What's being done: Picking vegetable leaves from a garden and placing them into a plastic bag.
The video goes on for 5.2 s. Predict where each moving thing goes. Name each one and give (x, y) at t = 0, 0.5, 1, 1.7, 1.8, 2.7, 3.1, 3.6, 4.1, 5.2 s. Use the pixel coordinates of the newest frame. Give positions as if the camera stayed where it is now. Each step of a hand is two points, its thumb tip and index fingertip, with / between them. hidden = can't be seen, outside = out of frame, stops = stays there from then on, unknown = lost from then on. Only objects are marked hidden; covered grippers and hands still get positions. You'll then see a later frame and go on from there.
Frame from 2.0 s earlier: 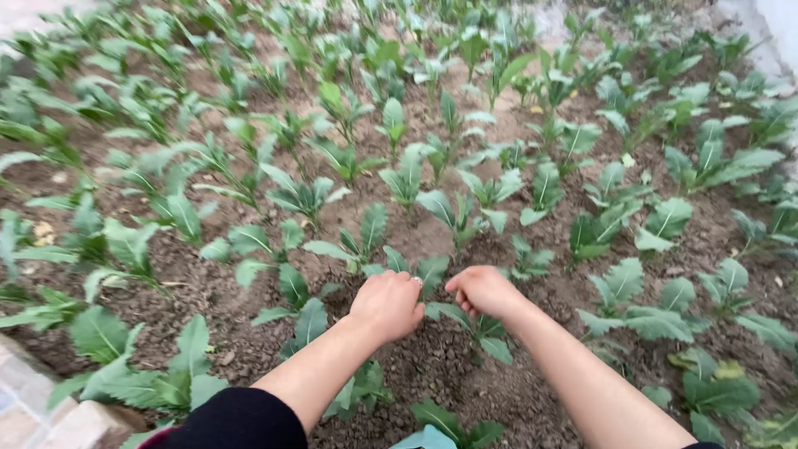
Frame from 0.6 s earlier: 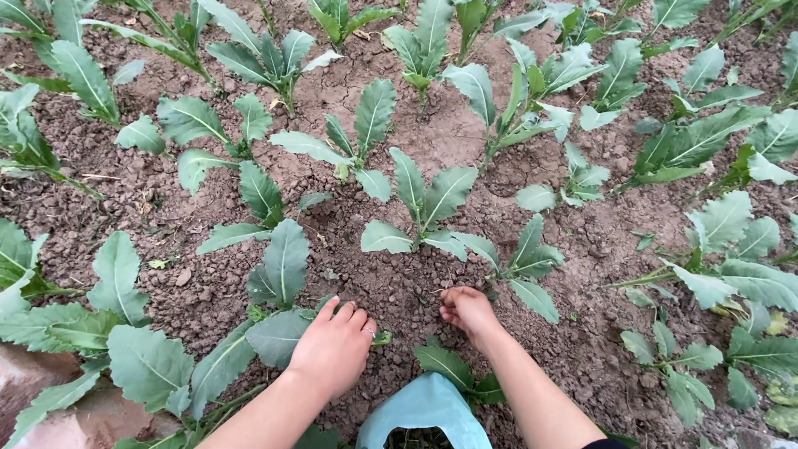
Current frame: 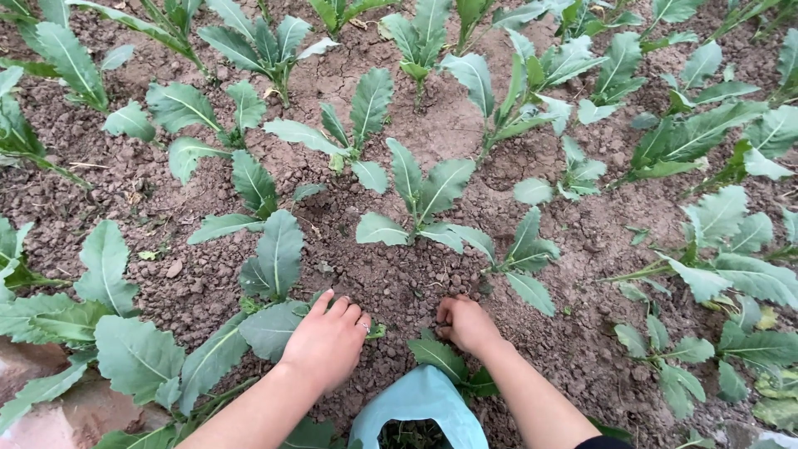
left hand: (353, 344)/(366, 318) (358, 345)/(367, 317) (355, 343)/(366, 316) (358, 345)/(367, 318) (358, 346)/(365, 320) (359, 347)/(365, 320) (359, 345)/(366, 320) (360, 347)/(366, 320) (360, 349)/(367, 318) (459, 421)/(453, 371)
right hand: (441, 334)/(440, 323) (439, 297)/(434, 293) (408, 299)/(412, 298) (416, 295)/(422, 290) (416, 294)/(425, 289) (416, 298)/(413, 293) (410, 296)/(422, 287) (415, 294)/(414, 283) (436, 275)/(436, 275) (478, 326)/(478, 320)

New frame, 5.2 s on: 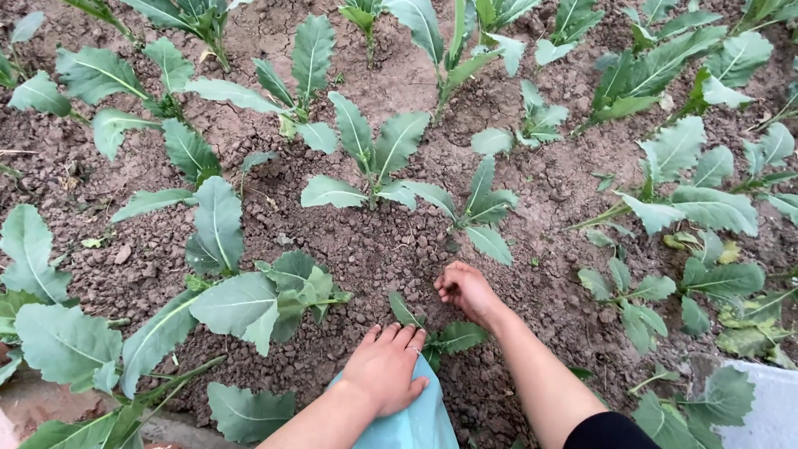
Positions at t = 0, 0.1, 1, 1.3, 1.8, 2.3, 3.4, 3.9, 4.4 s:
left hand: (429, 377)/(423, 331) (429, 378)/(422, 331) (422, 375)/(417, 329) (418, 374)/(413, 328) (418, 373)/(412, 327) (415, 373)/(409, 329) stops
right hand: (446, 284)/(446, 278) (456, 285)/(453, 275) (442, 265)/(446, 262) (443, 241)/(442, 250) (453, 251)/(455, 251) (399, 252)/(395, 245) (405, 253)/(415, 245) (423, 237)/(422, 239) (450, 248)/(454, 245)

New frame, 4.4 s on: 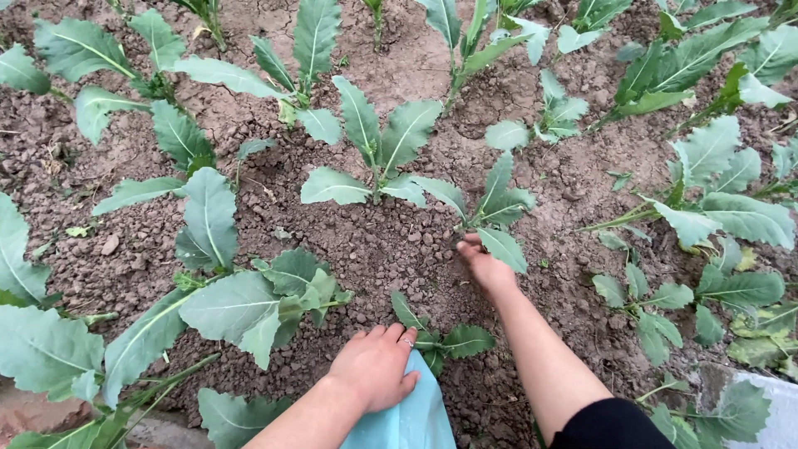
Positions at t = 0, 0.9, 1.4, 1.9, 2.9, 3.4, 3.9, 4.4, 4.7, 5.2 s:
light blue plastic bag: (403, 413) (403, 413) (403, 413) (403, 413) (371, 396) (382, 398) (384, 412) stops
left hand: (419, 372)/(413, 329) (421, 369)/(414, 328) (420, 370)/(414, 331) (422, 366)/(412, 329) outside/(373, 351) outside/(381, 365) (454, 322)/(443, 303) (444, 387)/(437, 339) stops
right hand: (459, 245)/(462, 242) (509, 249)/(497, 240) (452, 238)/(458, 253) (476, 243)/(467, 247) outside/(339, 440) (372, 427)/(365, 417) (451, 303)/(446, 298) (426, 288)/(430, 282) (430, 285)/(430, 283) (469, 290)/(462, 280)

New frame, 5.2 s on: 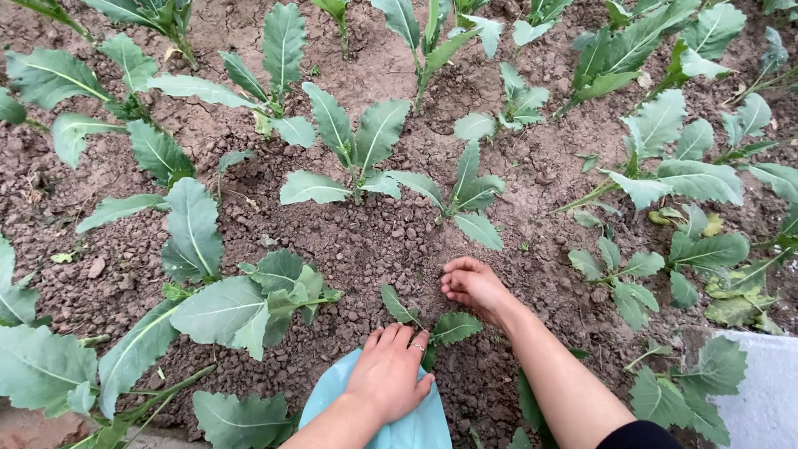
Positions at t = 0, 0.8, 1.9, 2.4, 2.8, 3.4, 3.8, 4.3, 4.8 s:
right hand: (454, 281)/(446, 272) (448, 256)/(445, 263) (491, 292)/(497, 292) (490, 300)/(500, 295) (494, 279)/(498, 279) (434, 278)/(444, 272) (482, 264)/(484, 264) (523, 303)/(522, 311) (521, 303)/(515, 303)

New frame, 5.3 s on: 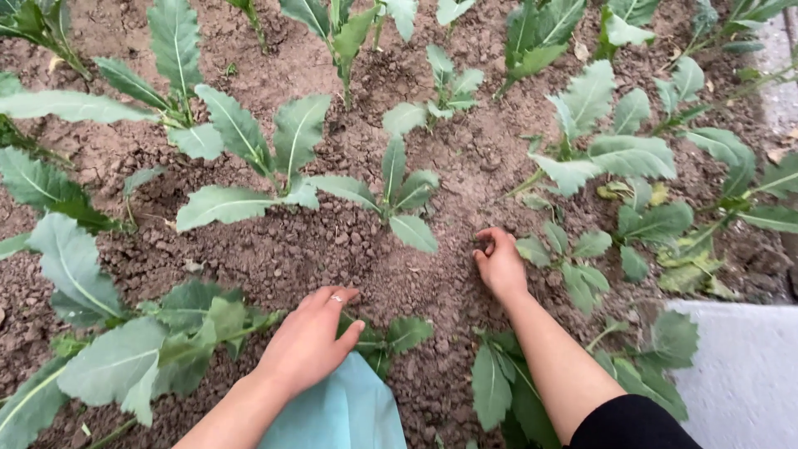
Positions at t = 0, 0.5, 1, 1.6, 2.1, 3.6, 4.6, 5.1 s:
light blue plastic bag: (337, 409) (337, 409) (337, 409) (337, 409) (337, 409) (344, 387) (476, 280) (461, 280)
left hand: (361, 322)/(356, 292) (420, 302)/(437, 275) (371, 248)/(381, 216) (365, 248)/(380, 216) (359, 258)/(377, 218) (301, 447)/(319, 439) (375, 275)/(438, 264) (256, 275)/(280, 237)
right hand: (478, 251)/(479, 239) (478, 226)/(478, 226) (417, 217)/(435, 211) (456, 237)/(457, 230) (398, 235)/(404, 228) outside (481, 377)/(524, 363) (448, 329)/(449, 305)

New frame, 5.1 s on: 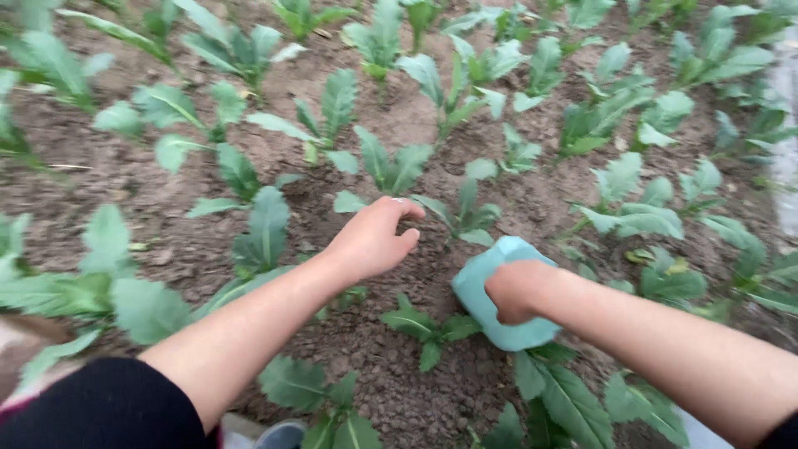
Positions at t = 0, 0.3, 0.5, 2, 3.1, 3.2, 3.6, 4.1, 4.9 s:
left hand: (413, 232)/(420, 217) (340, 158)/(348, 138) (293, 53)/(309, 33) (229, 279)/(222, 302) (174, 317)/(138, 305) (178, 306)/(142, 302) (186, 284)/(209, 292) (236, 356)/(252, 343) (227, 387)/(238, 362)
right hand: (505, 313)/(505, 300) (417, 228)/(429, 225) (423, 196)/(432, 194) (258, 274)/(255, 281) (247, 301)/(241, 291) (247, 303)/(244, 295) (135, 268)/(115, 259) (223, 302)/(203, 300) (281, 321)/(267, 312)

